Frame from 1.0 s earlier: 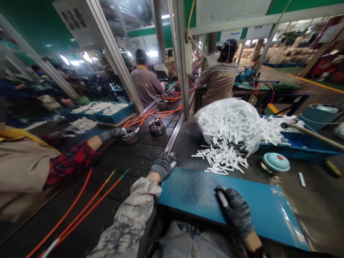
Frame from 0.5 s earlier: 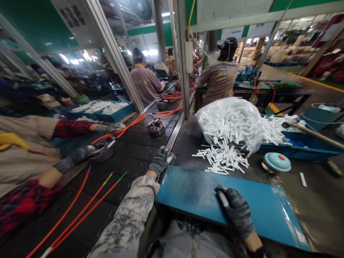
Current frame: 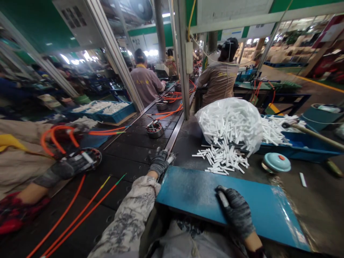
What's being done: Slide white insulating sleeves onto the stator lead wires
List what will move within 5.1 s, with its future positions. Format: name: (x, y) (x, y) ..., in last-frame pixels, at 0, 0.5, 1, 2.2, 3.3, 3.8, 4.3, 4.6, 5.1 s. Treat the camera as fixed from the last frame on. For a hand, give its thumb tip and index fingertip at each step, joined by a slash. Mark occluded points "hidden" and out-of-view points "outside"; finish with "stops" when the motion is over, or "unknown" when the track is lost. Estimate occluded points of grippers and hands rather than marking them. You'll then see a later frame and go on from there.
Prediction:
stator with orange lead wires: (155, 129) (155, 129) (155, 129) (155, 129) (150, 138) (163, 152) (187, 176) (205, 188) (203, 192)
left hand: (172, 157)/(169, 149) (170, 157)/(168, 154) (171, 157)/(169, 149) (169, 157)/(166, 158) (151, 145)/(149, 140) unknown
right hand: (220, 194)/(218, 188) (220, 194)/(218, 188) (220, 194)/(218, 188) (220, 194)/(218, 189) (221, 194)/(218, 188) (221, 193)/(218, 188) (214, 186)/(212, 177) (211, 181)/(207, 167) (217, 174)/(211, 172)

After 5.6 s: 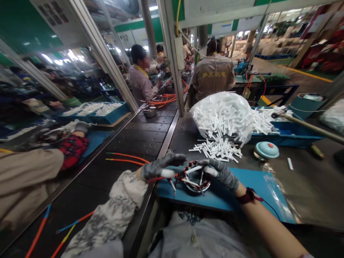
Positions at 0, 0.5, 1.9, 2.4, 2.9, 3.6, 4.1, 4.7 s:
stator with orange lead wires: (196, 178) (197, 178) (198, 180) (193, 170) (193, 168) (196, 170) stops
left hand: (179, 176)/(187, 159) (194, 162)/(197, 159) (200, 169)/(195, 173) (193, 153)/(191, 149) (194, 174)/(193, 173) (195, 175)/(197, 170) stops
right hand: (205, 170)/(199, 164) (208, 165)/(200, 161) (205, 167)/(204, 166) (215, 162)/(213, 155) (217, 160)/(216, 159) (213, 163)/(210, 161) (223, 159)/(222, 154) (223, 163)/(221, 161)

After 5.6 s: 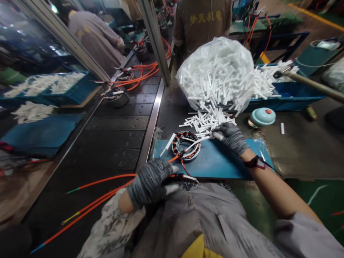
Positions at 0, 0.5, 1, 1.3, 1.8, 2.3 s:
left hand: (178, 182)/(180, 170) (190, 166)/(189, 158) stops
right hand: (212, 133)/(212, 132) (209, 132)/(207, 130) (204, 137)/(202, 136) (201, 139)/(200, 133) (201, 136)/(198, 133) unknown

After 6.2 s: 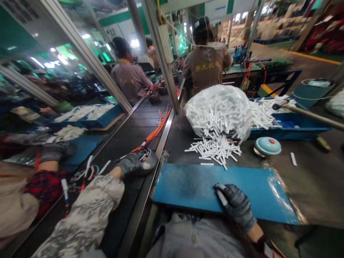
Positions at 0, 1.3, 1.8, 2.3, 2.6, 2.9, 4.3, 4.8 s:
stator with orange lead wires: (144, 159) (182, 193) (201, 194) (205, 191) (205, 190) (206, 191) (210, 196) (202, 188)
right hand: (221, 190)/(217, 186) (189, 187)/(182, 180) (213, 178)/(206, 176) (221, 179)/(213, 170) (213, 174)/(207, 169) (200, 174)/(205, 176) (227, 170)/(225, 164) (219, 162)/(220, 157)

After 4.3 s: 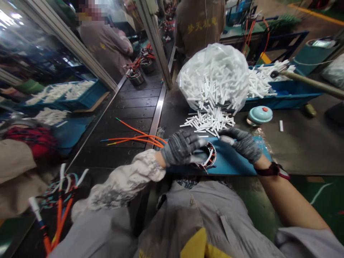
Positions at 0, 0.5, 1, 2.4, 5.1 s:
stator with orange lead wires: (203, 156) (196, 151) (196, 150) (195, 149) (111, 133)
white insulating sleeve: hidden hidden (227, 138) (213, 148) hidden
left hand: (204, 160)/(206, 144) (203, 167)/(200, 153) (190, 155)/(195, 150) (182, 173)/(187, 167) (125, 129)/(114, 124)
right hand: (220, 137)/(218, 133) (213, 132)/(213, 128) (226, 137)/(221, 132) (201, 133)/(199, 132) (225, 152)/(224, 148)

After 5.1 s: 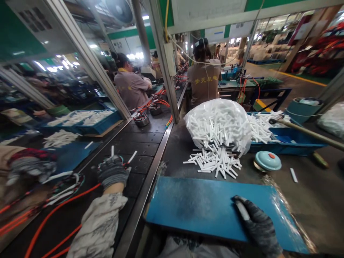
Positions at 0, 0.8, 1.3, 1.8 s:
stator with orange lead wires: (114, 169) (106, 161) stops
left hand: (129, 164)/(119, 157) (170, 163)/(169, 156) stops

